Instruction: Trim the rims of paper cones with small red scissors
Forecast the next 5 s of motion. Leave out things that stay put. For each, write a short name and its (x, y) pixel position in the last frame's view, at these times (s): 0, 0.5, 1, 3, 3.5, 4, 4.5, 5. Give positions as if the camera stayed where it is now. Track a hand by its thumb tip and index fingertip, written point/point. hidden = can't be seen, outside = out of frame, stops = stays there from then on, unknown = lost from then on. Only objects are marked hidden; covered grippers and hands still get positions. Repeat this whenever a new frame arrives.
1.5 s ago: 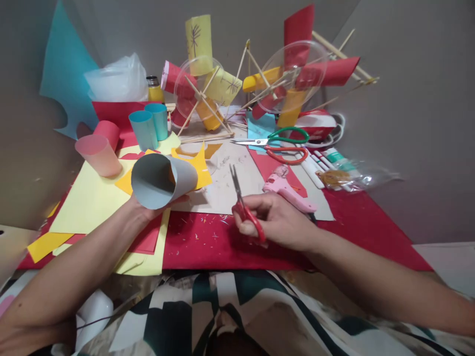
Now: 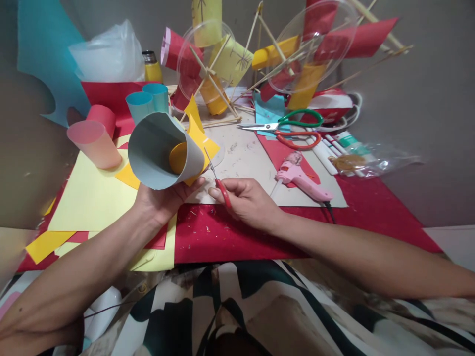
gray-blue paper cone: (165, 152) (168, 158) (170, 168) hidden (183, 185) (211, 161) (198, 169) (153, 169)
small red scissors: (219, 183) (219, 178) (223, 177) (231, 168) (265, 196) (244, 211) (301, 209) (230, 175)
jagged yellow paper scrap: (199, 134) (200, 138) (207, 153) hidden (196, 151) (211, 131) (206, 129) (199, 133)
left hand: (167, 154)/(179, 140) (177, 159)/(184, 141) (182, 163)/(189, 151) unknown
right hand: (204, 193)/(229, 206) (208, 189)/(232, 201) (211, 190)/(236, 198) (222, 176)/(237, 197) (241, 230)/(230, 179) (229, 225)/(222, 195) (270, 257)/(244, 191) (217, 192)/(234, 197)

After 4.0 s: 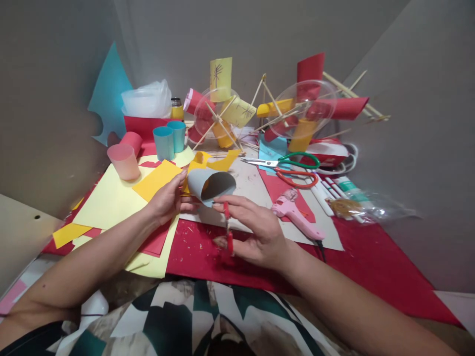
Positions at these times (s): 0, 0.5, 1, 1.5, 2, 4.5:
gray-blue paper cone: (211, 186) (198, 191) (165, 185) (178, 197) (176, 196) (221, 193)
small red scissors: (228, 229) (257, 229) (224, 200) (219, 206) (222, 204) (235, 239)
jagged yellow paper scrap: (215, 162) (211, 161) (205, 163) (221, 173) (221, 179) hidden
left hand: (189, 173)/(201, 180) (183, 166)/(193, 169) (183, 180)/(195, 178) (187, 181)/(195, 184) (192, 192)/(201, 194) (204, 172)/(210, 194)
right hand: (216, 240)/(212, 214) (235, 263)/(222, 211) (211, 211)/(226, 219) (208, 219)/(226, 222) (210, 215)/(231, 223) (235, 245)/(232, 237)

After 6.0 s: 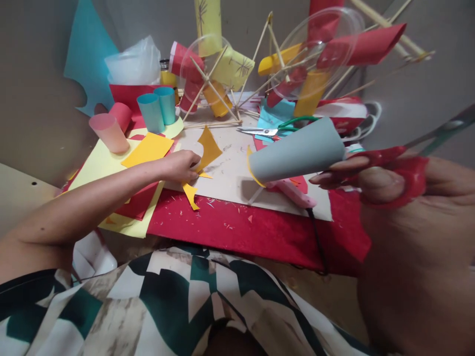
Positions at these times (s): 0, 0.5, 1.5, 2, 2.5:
gray-blue paper cone: (288, 152) (288, 160) hidden hidden (368, 139)
jagged yellow paper scrap: (206, 153) (207, 155) (52, 185) hidden hidden
left hand: (194, 178)/(190, 172) (196, 178)/(191, 175) (101, 225)/(93, 244) (114, 281)/(134, 255) (228, 293)/(303, 293)

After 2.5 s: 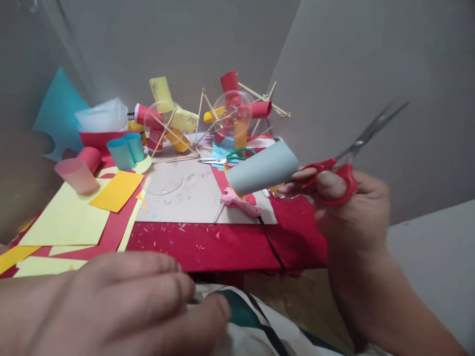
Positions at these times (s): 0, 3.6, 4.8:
gray-blue paper cone: (262, 168) (368, 174) (339, 178)
small red scissors: (347, 158) (459, 218) (420, 211)
pink glue gun: (242, 204) (259, 196) (257, 194)
left hand: (187, 296)/(231, 274) (259, 192)/(257, 190) (263, 214)/(273, 209)
right hand: (312, 173)/(300, 174) (437, 205)/(394, 207) (388, 202)/(368, 201)

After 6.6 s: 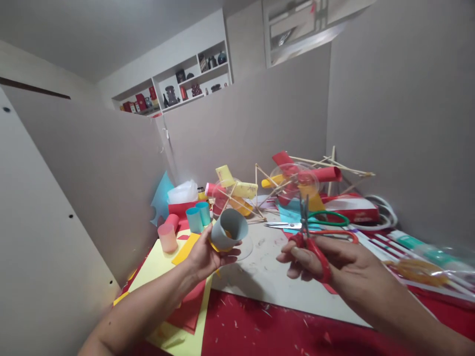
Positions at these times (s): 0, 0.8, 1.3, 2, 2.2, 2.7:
gray-blue paper cone: (229, 230) (213, 268) (211, 281) (209, 286) (208, 287) (211, 294)
small red scissors: (306, 237) (252, 271) (258, 279) (257, 287) stops
left hand: (214, 223)/(235, 234) (220, 247)/(237, 263) (217, 247)/(233, 263) (217, 253)/(230, 263) (217, 253)/(231, 265) (219, 256)/(231, 269)
right hand: (286, 250)/(285, 263) (244, 280)/(268, 292) (256, 290)/(274, 296) (253, 296)/(272, 303) (252, 294)/(270, 301) (250, 295)/(268, 307)

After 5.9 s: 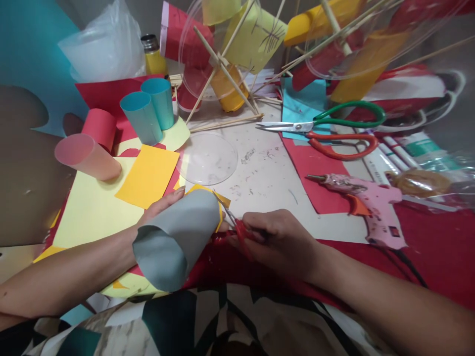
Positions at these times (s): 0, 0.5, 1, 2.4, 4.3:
gray-blue paper cone: (177, 237) (177, 238) (178, 246) (178, 254) (194, 187)
small red scissors: (237, 225) (239, 228) (239, 228) (241, 231) (248, 209)
left hand: (185, 191)/(208, 207) (185, 191)/(209, 209) (193, 195)/(211, 214) (196, 199)/(215, 215) (171, 182)/(187, 163)
right hand: (235, 235)/(261, 244) (229, 243)/(267, 249) (229, 251)/(257, 256) (229, 258)/(267, 254) (229, 224)/(269, 233)

